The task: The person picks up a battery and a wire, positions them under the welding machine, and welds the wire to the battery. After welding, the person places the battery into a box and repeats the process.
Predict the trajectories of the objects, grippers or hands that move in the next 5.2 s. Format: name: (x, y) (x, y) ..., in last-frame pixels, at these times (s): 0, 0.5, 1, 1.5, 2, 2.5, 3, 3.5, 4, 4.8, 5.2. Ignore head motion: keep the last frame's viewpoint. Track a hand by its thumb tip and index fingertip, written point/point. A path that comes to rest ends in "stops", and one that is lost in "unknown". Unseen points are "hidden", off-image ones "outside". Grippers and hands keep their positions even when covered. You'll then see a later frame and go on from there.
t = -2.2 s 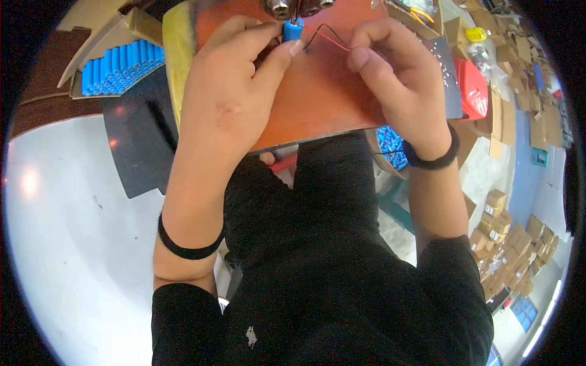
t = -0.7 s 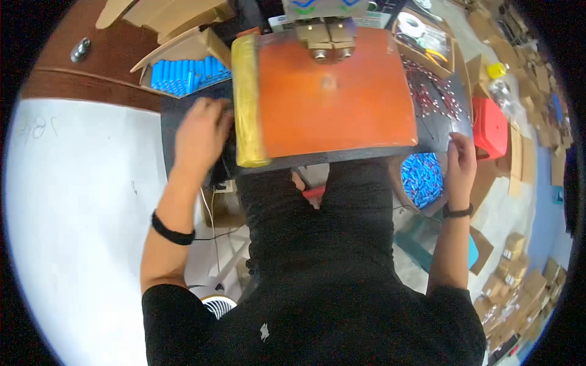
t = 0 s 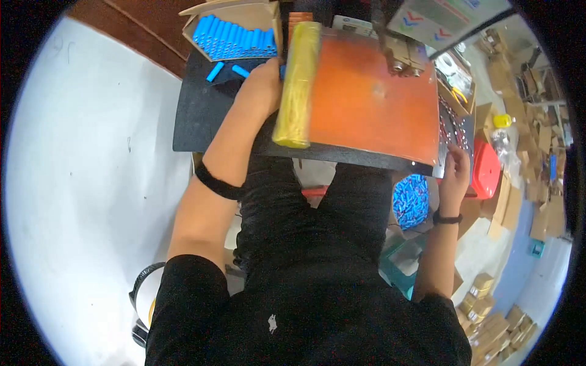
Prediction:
blue cylindrical battery: (215, 71) (215, 71) (216, 68) (217, 64) (255, 83) (397, 166) (360, 162) (366, 176) (378, 92) (375, 77) (367, 87)
red and black wire lead: hidden hidden hidden hidden (466, 132) (432, 155) (396, 161) (400, 137) (432, 119) (422, 107) (423, 116)
left hand: (286, 77)/(280, 64) (209, 72)/(205, 65) (217, 71)/(211, 67) (200, 67)/(192, 61) (223, 87)/(216, 74) (420, 185)/(414, 153) (386, 176)/(382, 162) (380, 173)/(381, 155) (370, 99)/(369, 78) (370, 89)/(361, 71) (350, 99)/(354, 82)
right hand: (449, 154)/(450, 146) (454, 170)/(453, 164) (454, 159)/(458, 151) (451, 133)/(454, 131) (474, 132)/(474, 129) (425, 166)/(432, 163) (412, 167)/(424, 160) (398, 156)/(385, 147) (450, 145)/(441, 148) (443, 131)/(436, 133) (445, 142)/(437, 143)

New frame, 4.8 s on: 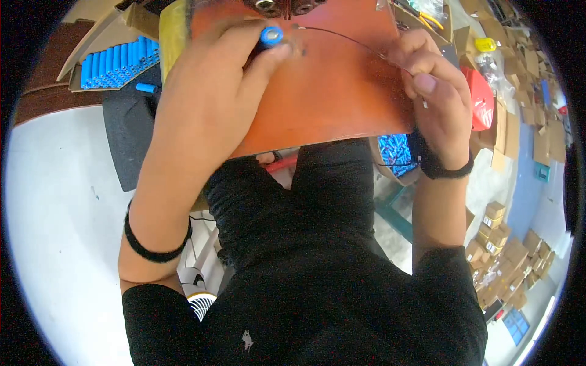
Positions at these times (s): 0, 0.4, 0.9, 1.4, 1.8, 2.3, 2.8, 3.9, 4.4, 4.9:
blue cylindrical battery: (269, 38) (255, 61) (290, 35) (285, 30) (283, 26) (279, 81) (292, 31) (320, 49) (452, 153) hidden
red and black wire lead: (377, 53) (382, 67) (377, 59) (370, 55) (378, 34) (371, 42) (332, 47) (368, 26) (468, 152) hidden
blue cylindrical battery: (146, 88) (146, 88) (146, 88) (146, 88) (146, 88) (146, 88) (146, 88) (146, 88) (146, 88) (135, 79)
left hand: (281, 52)/(264, 30) (257, 77)/(258, 50) (292, 56)/(286, 35) (292, 47)/(282, 27) (296, 43)/(284, 21) (287, 109)/(284, 65) (292, 53)/(282, 30) (311, 77)/(292, 53) (141, 84)/(147, 70) (131, 88)/(126, 77)
right hand: (419, 85)/(409, 89) (424, 104)/(412, 105) (415, 93)/(402, 95) (405, 82)/(393, 87) (402, 65)/(392, 60) (388, 67)/(383, 41) (348, 37)/(349, 40) (373, 45)/(373, 41) (468, 167)/(464, 165) (428, 104)/(432, 98)

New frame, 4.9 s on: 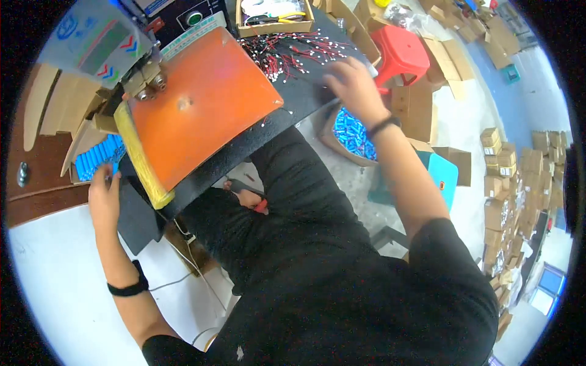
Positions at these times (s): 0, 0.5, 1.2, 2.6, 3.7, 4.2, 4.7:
blue cylindrical battery: (115, 167) (103, 200) (185, 98) (185, 119) (183, 90) (187, 96) (397, 105)
red and black wire lead: hidden (339, 47) (251, 78) (211, 92) (185, 82) (208, 80) hidden
left hand: (115, 176)/(109, 169) (110, 207)/(101, 200) (192, 109)/(180, 99) (192, 125)/(182, 108) (187, 104)/(177, 98) (191, 106)/(184, 99) (133, 176)/(128, 169)
right hand: (332, 78)/(333, 71) (351, 34)/(352, 27) (293, 80)/(285, 71) (229, 82)/(229, 90) (208, 79)/(209, 91) (225, 82)/(224, 85) (413, 89)/(411, 93)

